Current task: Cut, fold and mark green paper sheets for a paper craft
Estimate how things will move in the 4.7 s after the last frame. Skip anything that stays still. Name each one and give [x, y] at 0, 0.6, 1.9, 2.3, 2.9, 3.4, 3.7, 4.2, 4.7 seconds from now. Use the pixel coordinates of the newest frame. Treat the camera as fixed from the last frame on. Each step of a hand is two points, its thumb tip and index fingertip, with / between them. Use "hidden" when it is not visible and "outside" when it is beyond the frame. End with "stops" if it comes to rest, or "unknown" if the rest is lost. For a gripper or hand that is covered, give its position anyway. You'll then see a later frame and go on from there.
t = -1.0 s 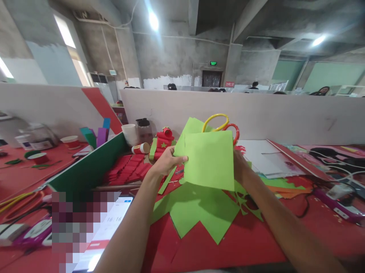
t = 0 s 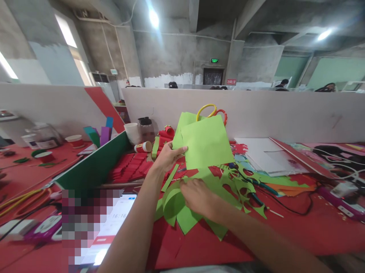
square green paper sheet: [206, 142] [208, 143] [210, 145] [210, 153] [207, 190] [207, 194] [207, 189] stops
stack of small green paper sheets: [182, 129] [184, 130] [186, 133] [189, 136] [190, 171] [182, 195] [182, 193] [189, 200] [189, 200]
large green paper sheet: [197, 197] [211, 204] hidden [227, 209] stops
yellow-handled scissors: [206, 114] [206, 117] [206, 122] [210, 129] [218, 168] [218, 173] [217, 172] [225, 162] [224, 167]
red-handled scissors: [220, 118] [220, 120] [219, 125] [222, 134] [229, 180] [227, 182] [227, 182] [227, 171] [225, 173]
left hand: [188, 149]/[186, 146] [189, 149]/[186, 145] [191, 151]/[188, 146] [190, 157]/[187, 152] [190, 180]/[193, 172] [187, 182]/[188, 172] [194, 173]/[192, 168] [187, 177]/[188, 170] [187, 183]/[185, 176]
right hand: [189, 196]/[181, 190] [196, 191]/[186, 176] unknown

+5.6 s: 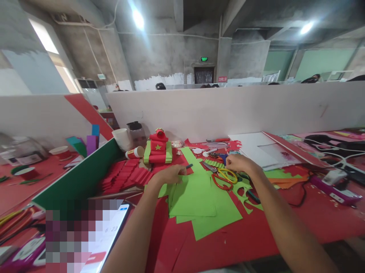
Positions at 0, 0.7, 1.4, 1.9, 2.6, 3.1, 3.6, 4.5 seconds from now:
square green paper sheet: [198, 195] [194, 164] [195, 165] [196, 168] [201, 183] [201, 181] [202, 165] [202, 152]
stack of small green paper sheets: [184, 208] [193, 170] [196, 171] [196, 174] [195, 187] [198, 185] stops
left hand: [180, 183]/[183, 177] [185, 154]/[183, 147] [187, 155]/[186, 146] [187, 157]/[189, 150] [189, 169]/[190, 165] [190, 170]/[191, 160] [192, 163]/[189, 154] [190, 161]/[188, 145]

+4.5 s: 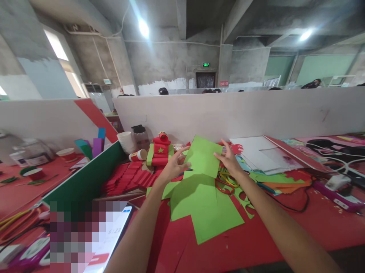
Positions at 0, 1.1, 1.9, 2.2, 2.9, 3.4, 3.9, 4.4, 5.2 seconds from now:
square green paper sheet: [204, 156] [202, 157] [200, 164] [202, 155] [197, 160] [195, 158] stops
left hand: [192, 165]/[191, 149] [194, 168]/[192, 156] [189, 156]/[185, 159] [185, 156]/[186, 147] [188, 157]/[188, 160] [185, 154]/[187, 157] [184, 153]/[186, 158] [185, 153]/[185, 158] [189, 154]/[189, 159]
right hand: [215, 154]/[220, 141] [209, 162]/[208, 150] [211, 159]/[208, 158] [212, 155]/[213, 161] [213, 164]/[204, 162] [211, 161]/[203, 163] [213, 162]/[205, 163] [212, 156]/[207, 152] [209, 158]/[208, 154]

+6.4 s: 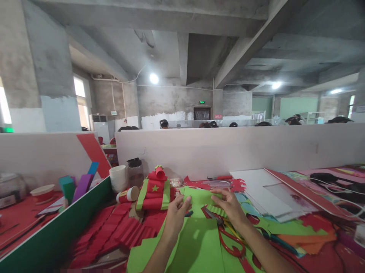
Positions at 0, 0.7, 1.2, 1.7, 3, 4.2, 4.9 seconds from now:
square green paper sheet: [199, 197] [199, 197] [205, 195] [200, 221] [204, 249] [203, 206] [201, 237]
left hand: [192, 198]/[188, 208] [193, 197]/[192, 207] [194, 202]/[193, 203] [191, 221]/[187, 207] [185, 233]/[188, 224] [183, 204]/[182, 205] [183, 227]/[180, 220]
right hand: [212, 197]/[210, 192] [212, 197]/[210, 191] [223, 191]/[215, 189] [215, 220]/[207, 205] [208, 239]/[200, 219] [210, 205]/[211, 207] [203, 209]/[201, 208]

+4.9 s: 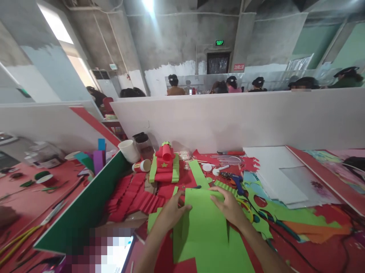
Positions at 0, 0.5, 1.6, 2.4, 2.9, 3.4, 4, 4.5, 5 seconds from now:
square green paper sheet: [206, 215] [205, 228] [200, 207] [202, 213] [204, 225] [206, 225] stops
left hand: [191, 204]/[187, 195] [190, 217]/[186, 205] [183, 206]/[182, 197] [187, 208]/[182, 192] [188, 213]/[186, 202] [189, 215]/[188, 203] [188, 214]/[185, 200] [187, 209]/[186, 199] [186, 209]/[187, 199]
right hand: [210, 195]/[208, 189] [210, 202]/[205, 196] [217, 204]/[212, 194] [211, 205]/[208, 203] [211, 201]/[207, 200] [212, 200]/[207, 200] [212, 199]/[207, 199] [211, 199]/[207, 199] [214, 197]/[211, 198]

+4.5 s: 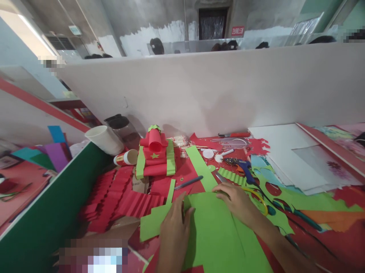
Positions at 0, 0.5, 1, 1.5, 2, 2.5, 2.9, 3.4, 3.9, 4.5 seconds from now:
square green paper sheet: [213, 225] [213, 224] [213, 223] [213, 223] [213, 223] [214, 222] [213, 225] [209, 236] [211, 234] [214, 232]
left hand: [189, 209]/[187, 196] [187, 208]/[188, 195] [188, 206]/[186, 197] [189, 210]/[188, 198] [188, 207]/[185, 197] [189, 209]/[189, 206] [188, 209]/[189, 214] [181, 206]/[184, 200] [187, 208]/[185, 203] [185, 203]/[188, 206]
right hand: [217, 194]/[211, 193] [221, 192]/[217, 192] [223, 191]/[219, 192] [222, 192]/[219, 192] [223, 191]/[219, 191] [222, 190]/[219, 192] [218, 195]/[212, 190] [210, 201]/[204, 206] [213, 202]/[205, 207] [209, 201]/[203, 203]

